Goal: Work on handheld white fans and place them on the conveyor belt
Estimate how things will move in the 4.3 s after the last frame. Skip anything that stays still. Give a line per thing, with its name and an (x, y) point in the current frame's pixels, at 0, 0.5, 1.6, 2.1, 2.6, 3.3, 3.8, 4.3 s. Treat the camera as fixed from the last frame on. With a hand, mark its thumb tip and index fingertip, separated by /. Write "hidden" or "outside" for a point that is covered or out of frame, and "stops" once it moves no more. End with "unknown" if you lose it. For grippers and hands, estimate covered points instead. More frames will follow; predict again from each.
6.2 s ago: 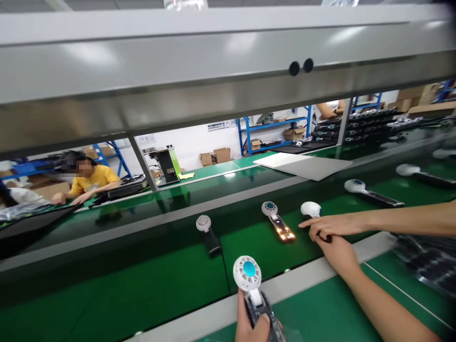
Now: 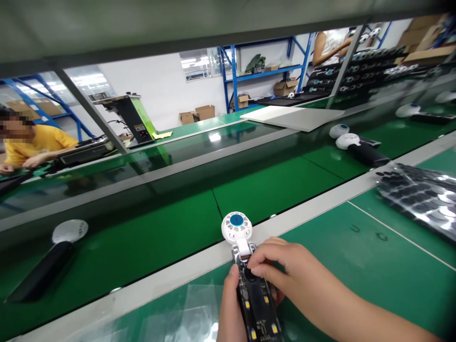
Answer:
white handheld fan with blue center: (248, 276) (247, 272) (249, 273) (218, 275) (231, 237) (244, 246) (247, 244) (251, 244)
left hand: (237, 257)/(263, 269) (238, 258)/(255, 267) (255, 273)/(247, 259) (214, 255)/(213, 250) (227, 231)/(226, 228) (239, 247)/(227, 229) (239, 247)/(223, 229) (245, 250)/(224, 229)
right hand: (258, 267)/(252, 279) (255, 267)/(249, 279) (267, 244)/(254, 235) (286, 228)/(299, 260) (290, 232)/(303, 264) (284, 238)/(297, 268) stops

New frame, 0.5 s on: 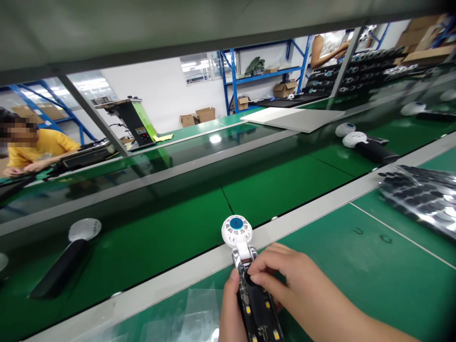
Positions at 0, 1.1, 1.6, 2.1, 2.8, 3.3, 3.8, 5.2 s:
white handheld fan with blue center: (249, 277) (250, 278) (223, 285) (235, 240) (252, 253) (260, 248) (262, 249) (250, 256)
left hand: (240, 262)/(257, 272) (256, 278)/(249, 263) (215, 259)/(214, 254) (228, 234)/(227, 231) (240, 251)/(228, 232) (240, 251)/(224, 233) (247, 254)/(225, 232) (231, 247)/(224, 230)
right hand: (257, 272)/(251, 284) (269, 248)/(256, 239) (288, 231)/(302, 265) (292, 235)/(306, 269) (286, 242)/(299, 273) (282, 238)/(297, 269) (284, 240)/(299, 270) (252, 273)/(242, 245)

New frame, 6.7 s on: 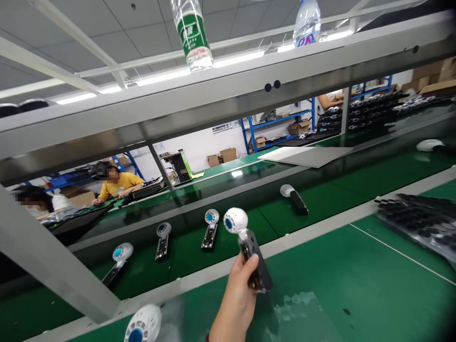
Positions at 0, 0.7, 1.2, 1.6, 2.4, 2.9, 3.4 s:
white handheld fan with blue center: (248, 249) (269, 264) (273, 258) (273, 254) (273, 256) (274, 257) hidden
left hand: (255, 250)/(255, 250) (260, 260)/(280, 273) (264, 262)/(268, 264) stops

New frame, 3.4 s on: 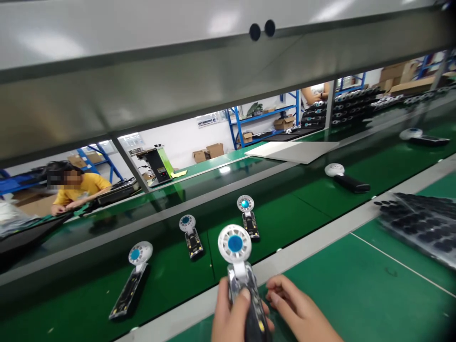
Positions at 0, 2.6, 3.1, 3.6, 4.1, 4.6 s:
white handheld fan with dark blue center: (191, 237) (234, 212) hidden hidden outside outside
white handheld fan with blue center: (132, 278) (132, 278) (132, 278) (132, 278) (207, 245) hidden

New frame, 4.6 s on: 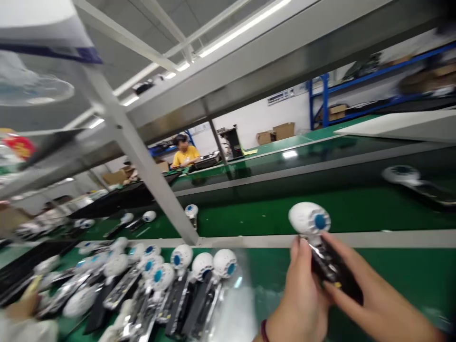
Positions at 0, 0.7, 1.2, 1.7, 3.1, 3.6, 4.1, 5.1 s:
white handheld fan with blue center: (324, 252) (353, 236) (342, 228) (341, 222) (360, 218) (362, 217) (360, 227) (357, 189)
white handheld fan with blue center: (192, 218) (192, 218) (192, 218) (192, 218) (192, 218) (192, 218) (192, 218) (276, 209)
left hand: (299, 244)/(310, 240) (320, 242)/(362, 271) (328, 246)/(335, 247) (335, 246)/(336, 243) (349, 252)/(341, 245) (339, 245)/(343, 244) (363, 262)/(334, 253) (283, 210)/(280, 213)
right hand: (331, 272)/(322, 236) outside unknown

